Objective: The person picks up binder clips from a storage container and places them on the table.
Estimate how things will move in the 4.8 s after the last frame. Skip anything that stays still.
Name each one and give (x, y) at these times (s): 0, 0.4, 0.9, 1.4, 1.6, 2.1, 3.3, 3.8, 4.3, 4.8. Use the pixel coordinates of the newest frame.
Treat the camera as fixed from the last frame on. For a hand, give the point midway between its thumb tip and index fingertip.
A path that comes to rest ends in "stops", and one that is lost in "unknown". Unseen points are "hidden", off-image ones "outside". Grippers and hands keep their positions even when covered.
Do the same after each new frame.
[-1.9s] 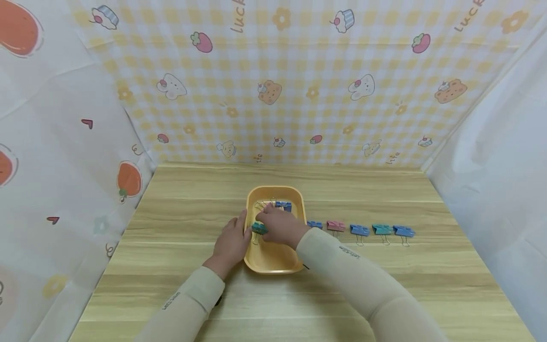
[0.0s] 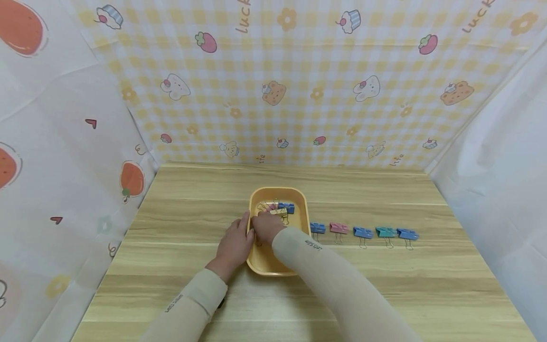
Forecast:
green binder clip: hidden hidden hidden hidden hidden hidden (281, 218) (294, 221) (306, 225) (317, 230)
right hand: (255, 233) (256, 234) (255, 230) (259, 224) (259, 225) (261, 224) (274, 219) (287, 223) (299, 227) (311, 234)

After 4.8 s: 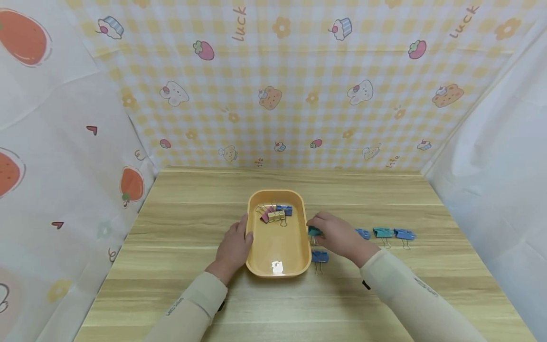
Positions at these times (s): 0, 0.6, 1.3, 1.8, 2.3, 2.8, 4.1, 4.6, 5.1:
green binder clip: (315, 231) (328, 237) (335, 244) (337, 247) (339, 251) (338, 255) stops
right hand: (308, 234) (322, 240) (329, 245) (332, 251) (333, 256) (333, 260) (333, 260) (331, 256) (322, 241)

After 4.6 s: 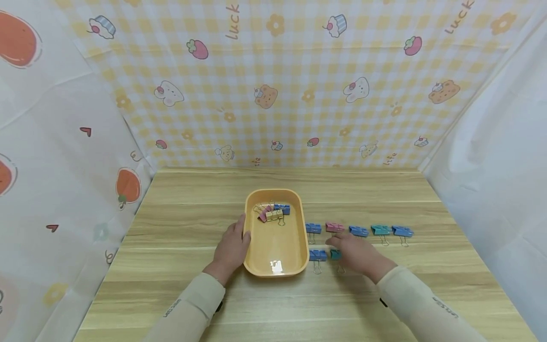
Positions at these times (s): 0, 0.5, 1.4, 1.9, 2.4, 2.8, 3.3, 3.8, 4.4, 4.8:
right hand: (329, 255) (320, 240) (300, 223) (290, 219) (280, 215) (273, 213) (270, 212) (268, 209) stops

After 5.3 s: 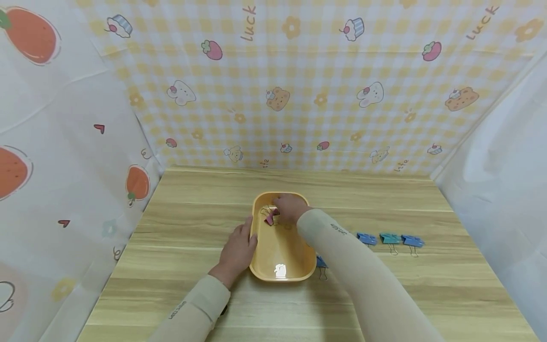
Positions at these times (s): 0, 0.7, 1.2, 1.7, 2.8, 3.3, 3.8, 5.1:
yellow binder clip: (277, 219) (276, 221) (276, 222) (277, 223) (280, 224) (297, 223) (321, 225) (353, 243)
right hand: (274, 214) (274, 220) (275, 222) (275, 222) (277, 223) (293, 221) (315, 223) (350, 241)

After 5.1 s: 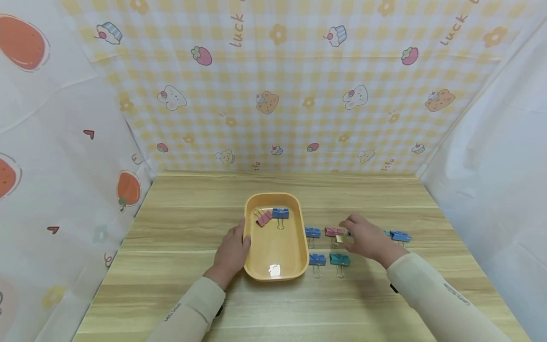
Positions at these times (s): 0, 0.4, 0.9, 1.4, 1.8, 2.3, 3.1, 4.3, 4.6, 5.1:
yellow binder clip: (343, 238) (349, 245) (353, 248) (357, 252) (359, 255) (359, 257) (359, 259) (358, 259) (359, 257) hidden
right hand: (340, 237) (348, 244) (352, 248) (355, 252) (357, 256) (358, 264) (353, 265) (356, 263) (358, 262) (350, 255)

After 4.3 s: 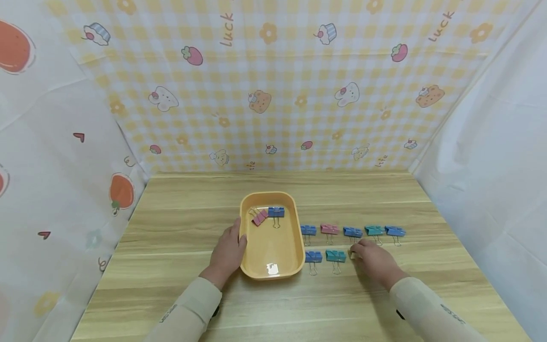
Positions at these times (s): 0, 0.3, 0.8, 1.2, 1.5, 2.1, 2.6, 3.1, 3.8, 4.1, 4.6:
right hand: (352, 259) (354, 258) (345, 251) (335, 240) (323, 229) (295, 212) (275, 206) (266, 205) (260, 205) (259, 206) (262, 209)

